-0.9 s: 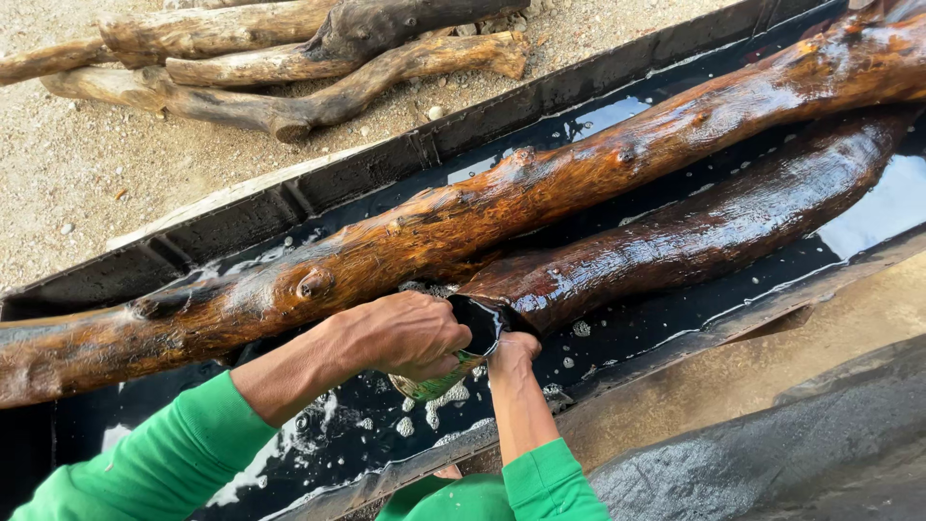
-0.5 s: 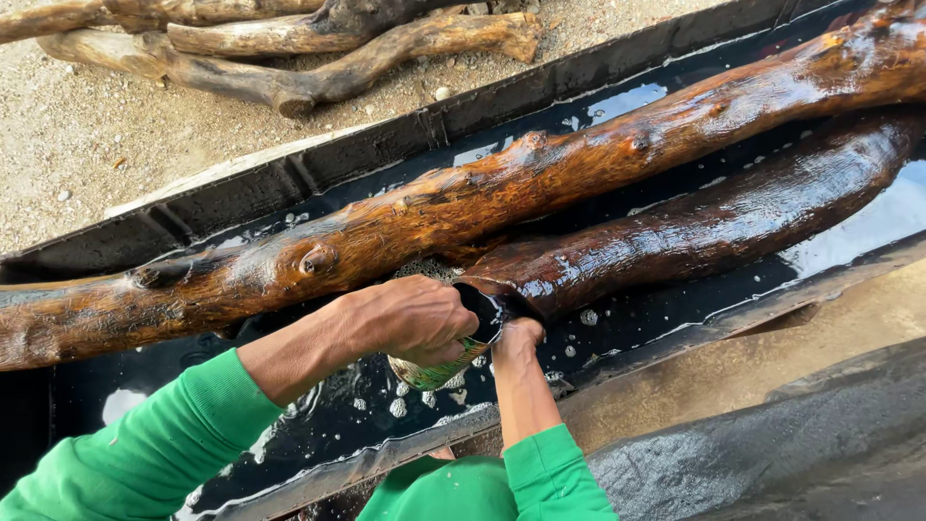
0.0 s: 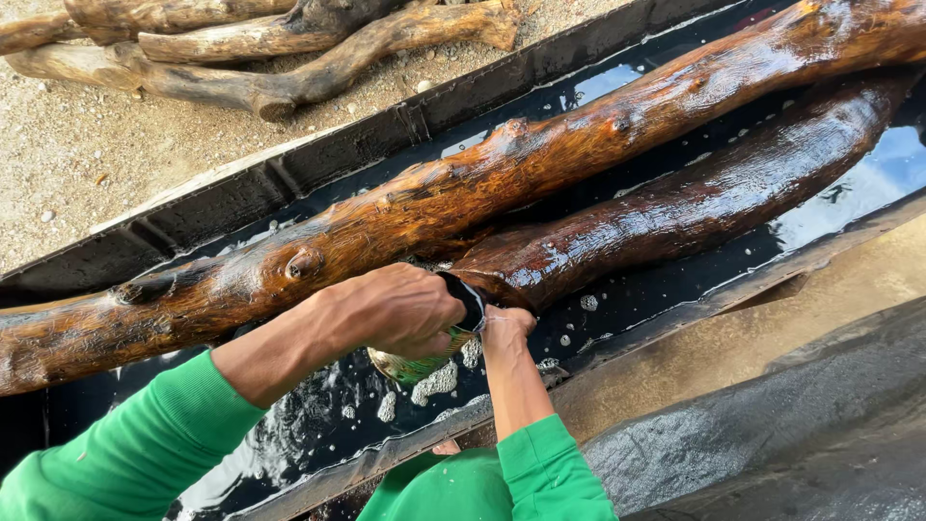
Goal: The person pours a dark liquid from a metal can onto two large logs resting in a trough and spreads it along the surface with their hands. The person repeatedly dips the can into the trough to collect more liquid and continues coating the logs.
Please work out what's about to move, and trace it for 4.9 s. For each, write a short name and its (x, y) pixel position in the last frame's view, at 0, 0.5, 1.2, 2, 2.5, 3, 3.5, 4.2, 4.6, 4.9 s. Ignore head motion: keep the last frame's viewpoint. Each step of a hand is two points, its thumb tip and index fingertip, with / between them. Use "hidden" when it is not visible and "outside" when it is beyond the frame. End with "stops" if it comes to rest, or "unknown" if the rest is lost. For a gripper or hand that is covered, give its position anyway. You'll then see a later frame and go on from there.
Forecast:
metal can with green label: (422, 339) (423, 345) (423, 346) (430, 343) (426, 346) (386, 365) (379, 370) (357, 383) (319, 353) (251, 362)
left hand: (437, 329)/(418, 322) (440, 334)/(426, 323) (458, 321)/(433, 321) (466, 320)/(445, 310) (464, 321)/(445, 309) (378, 343)/(364, 353) (360, 361)/(365, 369) (365, 400)/(355, 404) (327, 367)/(311, 370) (261, 363)/(245, 372)

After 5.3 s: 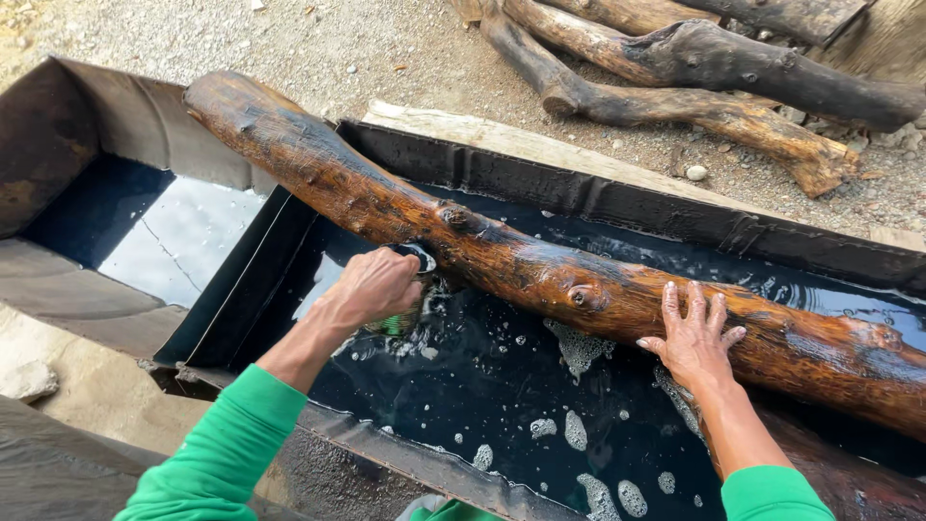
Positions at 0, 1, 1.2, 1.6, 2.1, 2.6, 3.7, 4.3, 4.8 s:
metal can with green label: (398, 294) (546, 354) (570, 354) (534, 340) (464, 307) (478, 337) (545, 391) (539, 384) (498, 370)
left hand: (414, 283)/(397, 282) (573, 329)/(562, 327) (596, 334)/(584, 332) (565, 314)/(549, 314) (495, 280)/(475, 277) (475, 334)/(460, 336) (342, 388)/(327, 361) (223, 365)/(198, 338) (267, 303)/(229, 282)
right hand: (640, 341)/(668, 287) (634, 346)/(657, 285) (639, 346)/(652, 290) (639, 346)/(656, 285) (641, 348)/(660, 285) (648, 350)/(668, 286) (534, 426)/(557, 367) (529, 408)/(547, 346) (475, 392)/(523, 345)

